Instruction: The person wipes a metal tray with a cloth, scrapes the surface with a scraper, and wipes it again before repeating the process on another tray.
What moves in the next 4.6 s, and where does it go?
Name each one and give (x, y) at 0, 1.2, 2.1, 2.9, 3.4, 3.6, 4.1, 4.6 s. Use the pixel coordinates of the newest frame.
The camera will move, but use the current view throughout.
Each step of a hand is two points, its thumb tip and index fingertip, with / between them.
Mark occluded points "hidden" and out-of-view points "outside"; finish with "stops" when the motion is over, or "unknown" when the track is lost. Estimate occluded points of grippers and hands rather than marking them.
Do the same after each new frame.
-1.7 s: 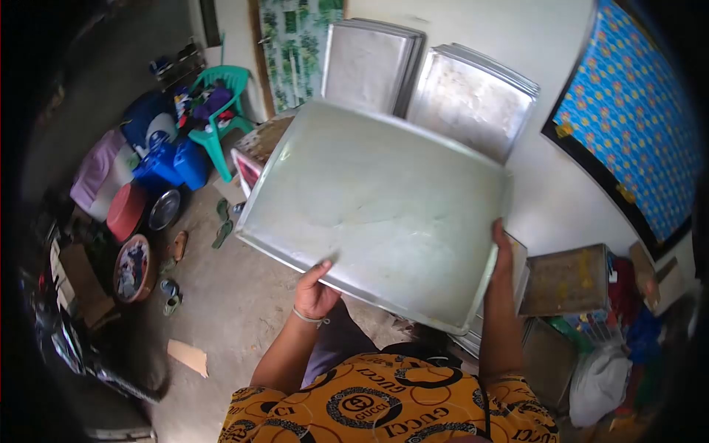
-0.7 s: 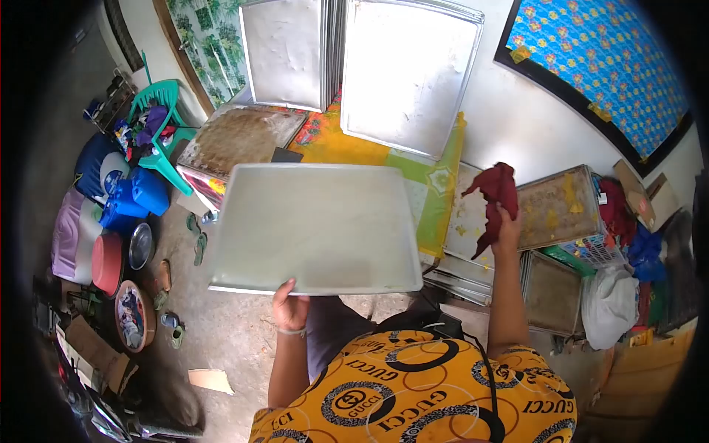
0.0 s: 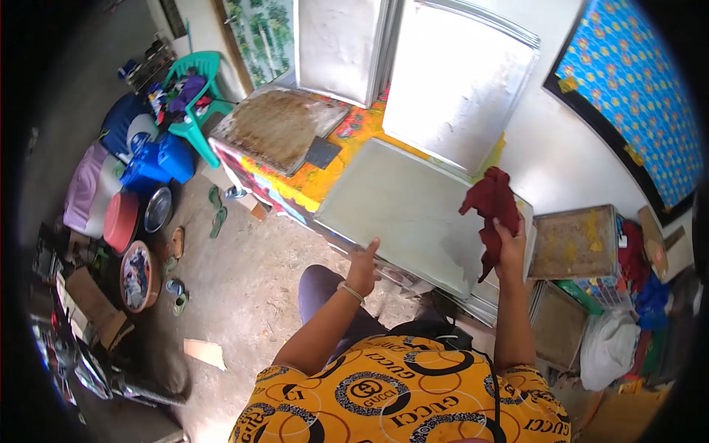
dark red cloth: (491, 208) (321, 292) (288, 177) (300, 165) stops
dark rectangular scraper: (322, 153) (315, 147) (510, 264) (460, 273) (451, 278) stops
left hand: (378, 240)/(365, 244) (318, 301)/(303, 291) (296, 183)/(282, 167) (414, 271)/(431, 242) (415, 266)/(431, 231) stops
right hand: (495, 221)/(506, 206) (311, 160)/(313, 141) (510, 266)/(513, 254) (454, 289)/(447, 272) (446, 297)/(436, 276) (445, 301)/(437, 277) (445, 295)/(440, 276) (441, 297)/(438, 275)

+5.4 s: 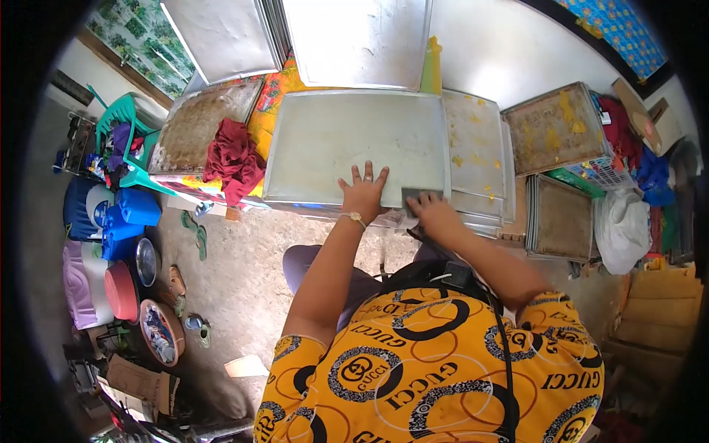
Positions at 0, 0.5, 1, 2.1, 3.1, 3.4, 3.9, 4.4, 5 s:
dark rectangular scraper: (422, 199) (426, 175) (424, 139) (420, 108) (418, 211) (410, 211) (399, 211) (400, 202) (393, 197)
left hand: (386, 210)/(386, 167) (385, 210)/(386, 168) (385, 211)/(386, 168) (384, 213)/(386, 168) (331, 209)/(330, 201) (320, 205)/(319, 206) (337, 216)/(336, 218) (336, 216)/(335, 214) (337, 217)/(335, 212)
right hand: (423, 212)/(411, 194) (423, 185)/(414, 170) (421, 152)/(411, 141) (417, 114)/(409, 110) (429, 227)/(412, 210) (423, 225)/(405, 212) (407, 226)/(392, 211) (408, 221)/(391, 204) (399, 205)/(387, 193)

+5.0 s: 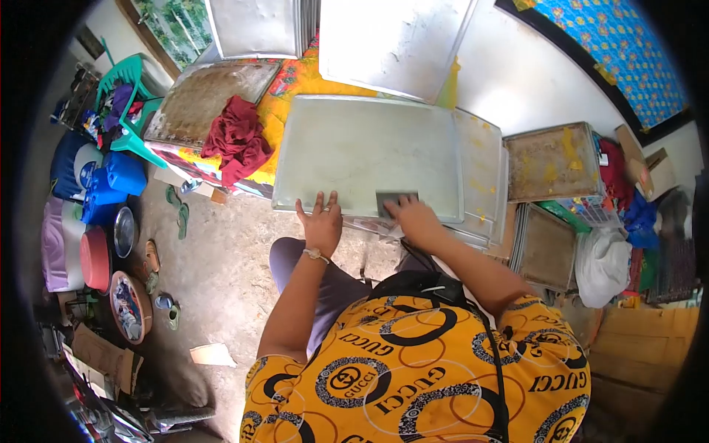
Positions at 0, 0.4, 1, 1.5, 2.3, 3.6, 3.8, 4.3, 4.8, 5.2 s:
dark rectangular scraper: (397, 204) (405, 171) (389, 179) (381, 134) (357, 194) (339, 127) (330, 182) (335, 171) (344, 193) (385, 200)
left hand: (336, 215)/(336, 209) (335, 214)/(335, 207) (336, 215)/(336, 208) (336, 215)/(336, 209) (335, 216)/(335, 209) (335, 216)/(335, 211) (335, 215)/(334, 210) (335, 216)/(335, 211) (333, 219)/(330, 204) (274, 205)/(279, 202)
right hand: (401, 212)/(391, 199) (401, 177)/(397, 170) (388, 190)/(381, 179) (376, 145)/(371, 140) (357, 196)/(350, 186) (335, 140)/(331, 134) (333, 184)/(323, 172) (337, 173)/(330, 164) (350, 192)/(341, 180) (404, 203)/(381, 193)

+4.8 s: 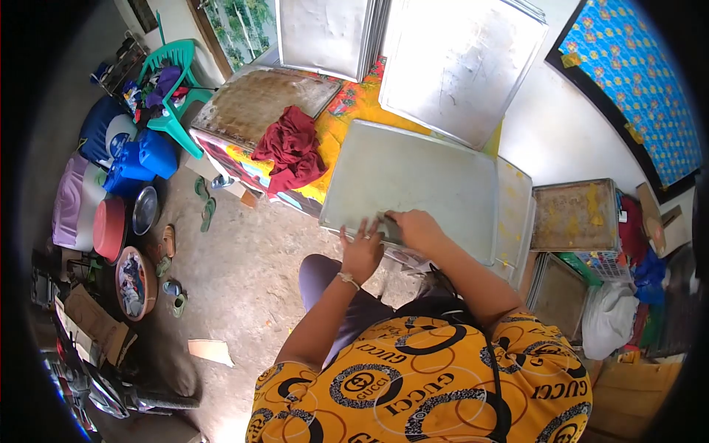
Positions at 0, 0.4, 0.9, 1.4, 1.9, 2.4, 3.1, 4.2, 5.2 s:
greenish-gray metal baking tray: (414, 186) (413, 190) (413, 192) (408, 191) (408, 191) (408, 191) (422, 209) stops
dark rectangular scraper: (394, 223) (431, 235) (460, 243) (406, 221) (361, 202) (399, 230) (377, 276) (373, 246) (373, 252)
left hand: (378, 245)/(378, 231) (322, 221)/(325, 220) (324, 225)/(326, 222) (319, 245)/(308, 239) (334, 289)/(314, 269) (303, 279)/(290, 268) (350, 272)/(352, 264) (326, 257)/(340, 251) (353, 267)/(359, 264)
right hand: (401, 223)/(392, 210) (448, 241)/(429, 228) (476, 251)/(454, 249) (428, 230)/(401, 232) (386, 212)/(359, 213) (415, 234)/(395, 226) (382, 289)/(369, 274) (377, 257)/(365, 241) (380, 257)/(368, 246)

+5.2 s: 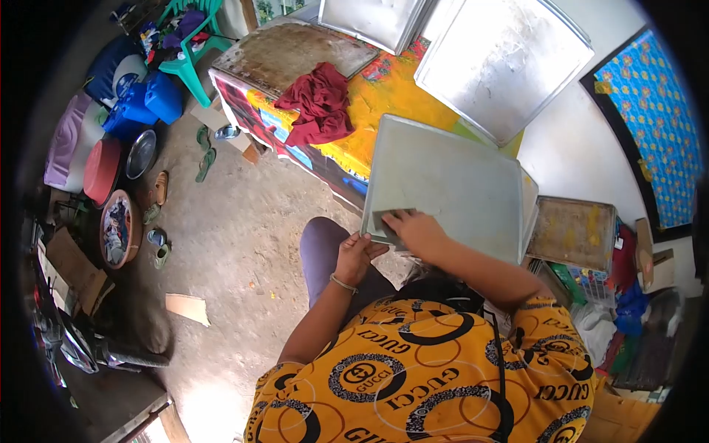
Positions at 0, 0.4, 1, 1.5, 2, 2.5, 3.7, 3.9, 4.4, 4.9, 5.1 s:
greenish-gray metal baking tray: (446, 188) (445, 188) (446, 190) (448, 189) (451, 192) (454, 194) (460, 196) (460, 199) (465, 202) (467, 197) (465, 196)
dark rectangular scraper: (393, 221) (403, 170) (395, 164) (397, 140) (409, 139) (430, 193) (403, 190) (414, 232) (488, 225) (456, 229) (439, 178)
left hand: (368, 234)/(375, 232) (375, 245)/(383, 240) (374, 247)/(383, 241) (376, 248)/(384, 242) (376, 247)/(385, 242) (376, 248)/(385, 242) (375, 247)/(383, 241) (373, 244)/(377, 233) (302, 257)/(283, 236) (407, 209)/(410, 173) (406, 209)/(409, 174)
right hand: (399, 228)/(389, 214) (400, 187)/(393, 170) (389, 169)/(387, 162) (388, 138)/(392, 143) (411, 141)/(400, 134) (432, 203)/(425, 188) (402, 199)/(394, 188) (420, 236)/(405, 223) (497, 237)/(486, 218) (460, 241)/(447, 226) (445, 193)/(432, 180)

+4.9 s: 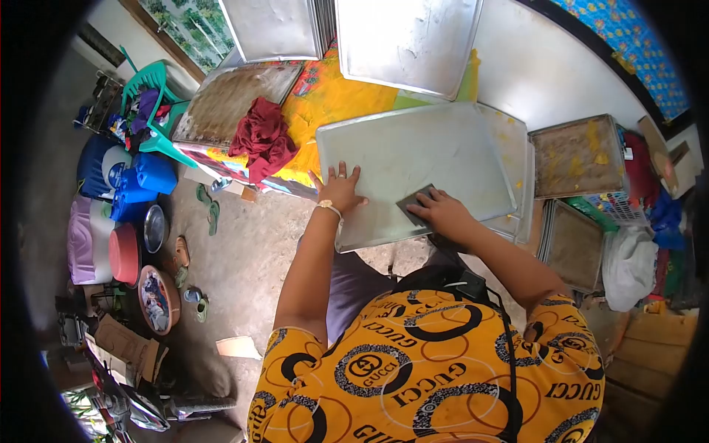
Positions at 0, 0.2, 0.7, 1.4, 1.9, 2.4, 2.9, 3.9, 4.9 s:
greenish-gray metal baking tray: (414, 171) (414, 169) (408, 168) (410, 179) (406, 180) (402, 184) (410, 181) (398, 182) (396, 181)
dark rectangular scraper: (420, 205) (387, 161) (442, 215) (470, 114) (387, 130) (459, 126) (392, 180) (458, 114) (345, 191)
left hand: (365, 203)/(357, 168) (365, 203)/(357, 168) (364, 201)/(356, 168) (335, 221)/(335, 217) (340, 226)/(337, 218) stops
right hand: (428, 216)/(410, 206) (398, 173)/(381, 166) (453, 223)/(435, 209) (470, 114)/(471, 113) (383, 132)/(385, 132) (447, 129)/(448, 128) (395, 187)/(399, 182) (459, 119)/(455, 113) (352, 184)/(341, 184)

